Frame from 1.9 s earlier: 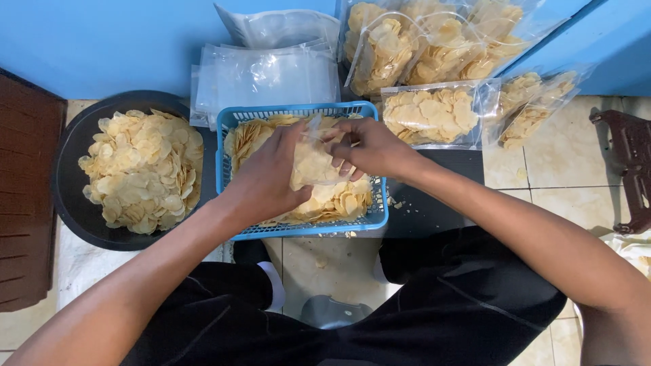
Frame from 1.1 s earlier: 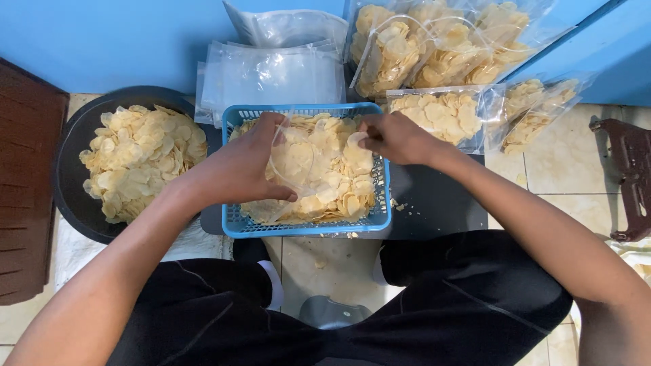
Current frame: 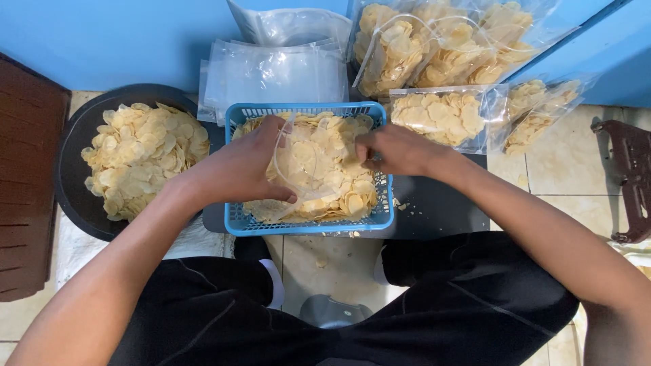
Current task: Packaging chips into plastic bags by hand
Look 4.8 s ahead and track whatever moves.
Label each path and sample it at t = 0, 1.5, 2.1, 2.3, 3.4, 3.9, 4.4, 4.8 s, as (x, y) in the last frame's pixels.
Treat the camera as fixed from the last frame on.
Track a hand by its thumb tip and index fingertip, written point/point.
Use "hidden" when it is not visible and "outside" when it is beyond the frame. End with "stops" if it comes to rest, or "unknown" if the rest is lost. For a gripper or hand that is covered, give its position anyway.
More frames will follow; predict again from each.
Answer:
right hand: (366, 164)/(364, 158) (366, 163)/(359, 142) (357, 167)/(349, 158) (356, 164)/(351, 159) (318, 150)/(300, 155) (370, 156)/(362, 148) (366, 160)/(368, 156) (368, 161)/(366, 159)

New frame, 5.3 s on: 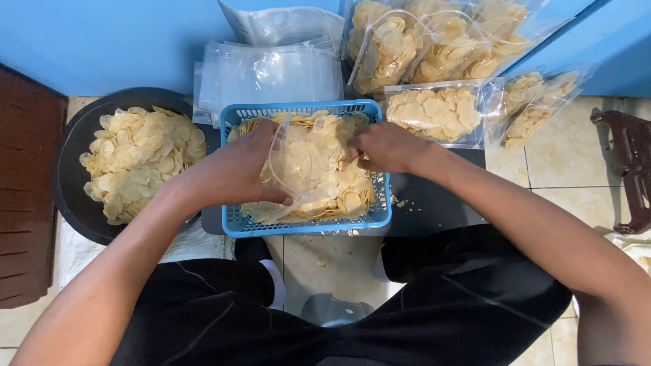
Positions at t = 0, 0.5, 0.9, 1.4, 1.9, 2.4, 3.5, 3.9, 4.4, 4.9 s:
small bunch of pale chips: hidden (345, 125) (310, 144) hidden hidden hidden hidden hidden hidden hidden
right hand: (359, 161)/(354, 156) (355, 133)/(345, 107) (339, 139)/(309, 138) (358, 139)/(355, 138) (363, 147)/(356, 141) (353, 151)/(349, 147) (324, 146)/(319, 145) (327, 119)/(317, 108) (343, 159)/(328, 150) (336, 155)/(326, 146)

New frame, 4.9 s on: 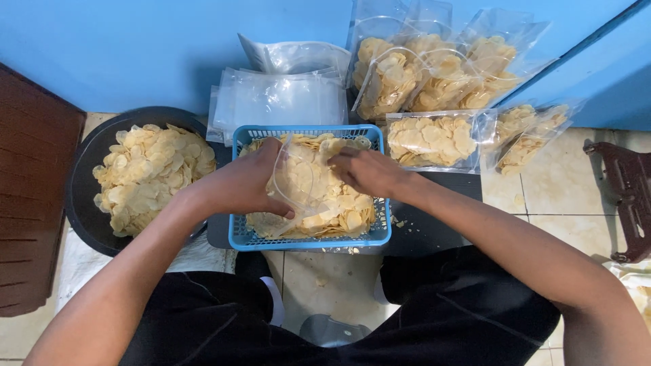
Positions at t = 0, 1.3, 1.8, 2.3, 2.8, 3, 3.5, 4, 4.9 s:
clear plastic zip bag: (290, 192) (292, 191) (293, 191) (292, 191) (292, 191) (292, 191) (295, 190) (295, 189) (294, 179)
left hand: (295, 214)/(282, 159) (296, 213)/(285, 158) (296, 212)/(284, 157) (296, 213)/(284, 159) (295, 216)/(283, 160) (294, 214)/(284, 159) (301, 214)/(287, 159) (300, 215)/(286, 162) (304, 200)/(281, 152)
right hand: (338, 174)/(329, 166) (350, 139)/(335, 130) (360, 174)/(358, 173) (362, 186)/(358, 186) (363, 191)/(353, 184) (359, 195)/(356, 191) (342, 159)/(332, 148) (338, 155)/(334, 134) (338, 170)/(329, 105)

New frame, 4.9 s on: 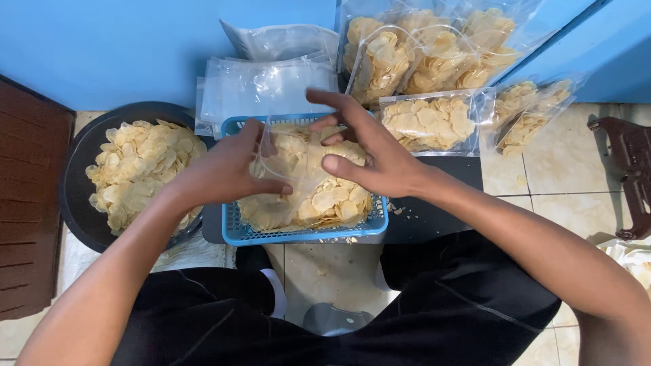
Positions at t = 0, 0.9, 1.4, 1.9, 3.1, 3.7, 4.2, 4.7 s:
left hand: (292, 194)/(268, 145) (318, 205)/(265, 92) (292, 202)/(266, 119) (292, 201)/(269, 126) (294, 199)/(273, 125) (292, 201)/(271, 128) (292, 200)/(273, 130) (291, 198)/(275, 134)
right hand: (323, 162)/(311, 92) (307, 190)/(296, 129) (355, 216)/(309, 198) (333, 215)/(305, 210) (332, 225)/(341, 213) (339, 214)/(346, 219) (364, 148)/(346, 136) (366, 156)/(361, 153)

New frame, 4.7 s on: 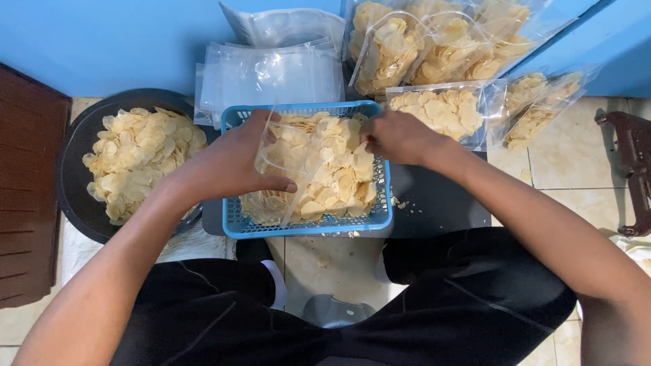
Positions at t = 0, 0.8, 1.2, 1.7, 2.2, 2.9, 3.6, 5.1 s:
small bunch of pale chips: hidden hidden (365, 138) (303, 133) hidden hidden hidden hidden
right hand: (371, 148)/(367, 144) (368, 163)/(366, 155) (358, 143)/(352, 138) (327, 130)/(310, 111) (365, 128)/(360, 122) (362, 125)/(358, 123) (358, 152)/(355, 139) (331, 109)/(321, 105)

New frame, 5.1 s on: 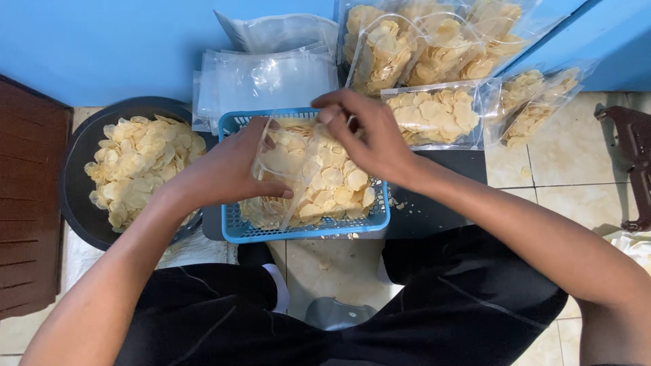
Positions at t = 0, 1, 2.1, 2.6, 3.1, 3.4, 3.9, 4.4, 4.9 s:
small bunch of pale chips: hidden hidden hidden hidden hidden (342, 152) (340, 89) hidden hidden
right hand: (323, 112)/(314, 108) (355, 164)/(352, 161) (325, 98)/(309, 104) (339, 168)/(330, 168) (337, 173)/(328, 163) (340, 158)/(332, 146) (330, 101)/(335, 87) (327, 122)/(324, 127) (327, 173)/(326, 168)

